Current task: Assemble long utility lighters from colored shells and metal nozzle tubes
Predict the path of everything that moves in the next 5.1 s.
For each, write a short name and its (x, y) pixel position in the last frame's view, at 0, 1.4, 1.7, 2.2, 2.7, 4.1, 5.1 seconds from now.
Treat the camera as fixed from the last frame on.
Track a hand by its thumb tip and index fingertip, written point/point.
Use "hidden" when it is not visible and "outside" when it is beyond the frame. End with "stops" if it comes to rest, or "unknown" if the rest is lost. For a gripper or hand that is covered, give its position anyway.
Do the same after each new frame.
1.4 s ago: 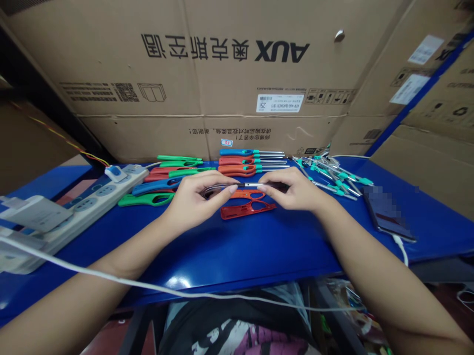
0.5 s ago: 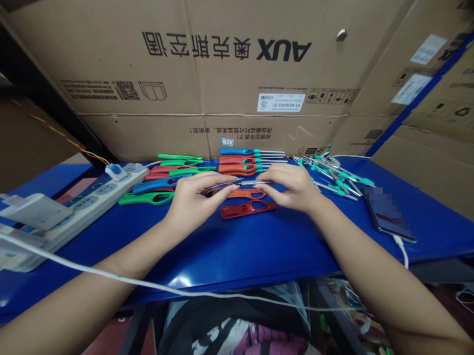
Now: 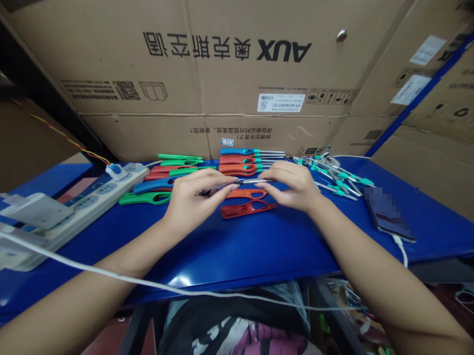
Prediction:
metal nozzle tube with teal tip and wires: (256, 181) (254, 184) (254, 186) (251, 190) (247, 182) (261, 206) (266, 209)
left hand: (234, 187)/(238, 183) (237, 188)/(240, 184) (242, 192)/(239, 189) (245, 192)/(240, 199) (245, 193)/(239, 182) (235, 203)/(235, 205) (240, 207)/(240, 209)
right hand: (260, 186)/(259, 183) (258, 187)/(255, 183) (258, 189)/(255, 185) (258, 191)/(238, 189) (268, 185)/(245, 178) (262, 208)/(256, 206) (269, 213)/(269, 211)

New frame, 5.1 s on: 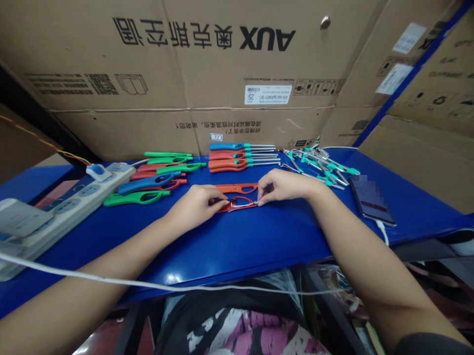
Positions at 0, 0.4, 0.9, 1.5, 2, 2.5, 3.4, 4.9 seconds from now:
metal nozzle tube with teal tip and wires: (256, 203) (255, 204) (250, 204) (245, 207) (245, 205) (248, 205) (244, 206) (244, 205)
right hand: (259, 206)/(259, 204) (258, 208)/(262, 205) (247, 208)/(264, 202) (248, 210)/(246, 206) (247, 208)/(247, 205) (258, 206)/(247, 204) (249, 208)/(246, 205) (249, 208)/(245, 203)

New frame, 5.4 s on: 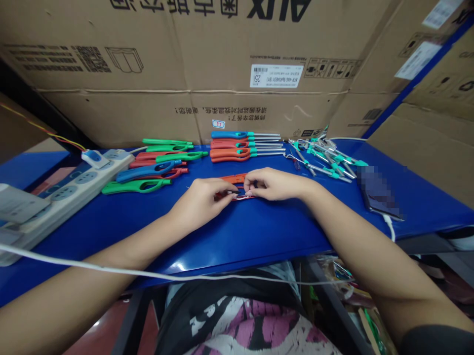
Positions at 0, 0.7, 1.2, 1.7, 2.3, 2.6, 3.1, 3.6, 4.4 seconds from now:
metal nozzle tube with teal tip and wires: (248, 197) (247, 199) (246, 199) (244, 199) (244, 198) (243, 197) (245, 196) (272, 190) (241, 197)
left hand: (235, 195)/(240, 194) (227, 191)/(231, 192) (225, 195)/(227, 199) (229, 199)/(231, 197) (227, 203)/(232, 199) (228, 201)/(232, 198) (229, 200)/(234, 196) (229, 200)/(227, 197) (225, 200)/(227, 202)
right hand: (252, 194)/(248, 195) (246, 205)/(252, 199) (245, 205)/(254, 200) (245, 204)/(254, 199) (246, 204)/(254, 199) (245, 199)/(250, 198) (240, 192)/(238, 193) (238, 191)/(241, 194) (248, 195)/(243, 196)

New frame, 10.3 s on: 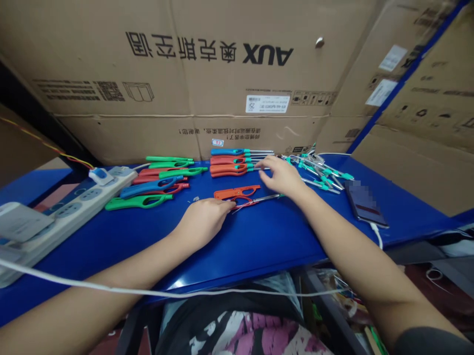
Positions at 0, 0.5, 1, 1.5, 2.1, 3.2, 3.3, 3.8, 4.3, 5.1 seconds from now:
metal nozzle tube with teal tip and wires: (265, 198) (265, 198) (265, 198) (265, 198) (265, 198) (265, 198) (265, 198) (265, 198) (265, 198) (246, 206)
red lighter shell half: (236, 205) (235, 204) (235, 204) (234, 203) (235, 204) (233, 205) (234, 205) (231, 205) (230, 205) (225, 207)
small teal plastic trigger: hidden hidden hidden hidden hidden (265, 168) (263, 169) (257, 177) (268, 185) (237, 205)
right hand: (265, 172)/(259, 168) (315, 166)/(316, 162) (315, 177)/(318, 171) (316, 175)/(321, 167) (315, 183)/(314, 180) (261, 167)/(257, 167) (262, 168)/(257, 170) (265, 177)/(261, 177) (275, 189)/(276, 190) (246, 204)/(245, 207)

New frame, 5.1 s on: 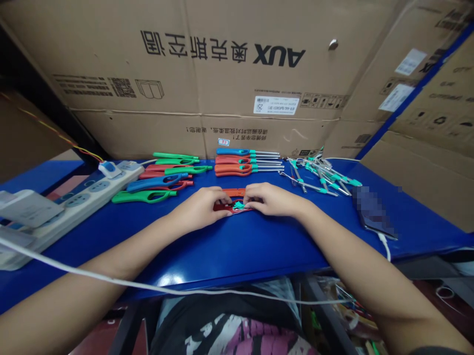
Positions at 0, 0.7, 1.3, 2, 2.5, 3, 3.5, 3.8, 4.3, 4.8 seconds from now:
red lighter shell half: (227, 207) (227, 208) (226, 208) (229, 207) (230, 207) (231, 209) (233, 213) (233, 214) (229, 214) (224, 217)
right hand: (248, 205)/(247, 208) (243, 207)/(245, 210) (243, 207)/(245, 211) (239, 214)/(240, 201) (249, 207)/(244, 200) (252, 205)/(252, 205) (254, 212)/(257, 211) (256, 212)/(258, 210) (244, 212)/(250, 211) (243, 214)/(249, 212)

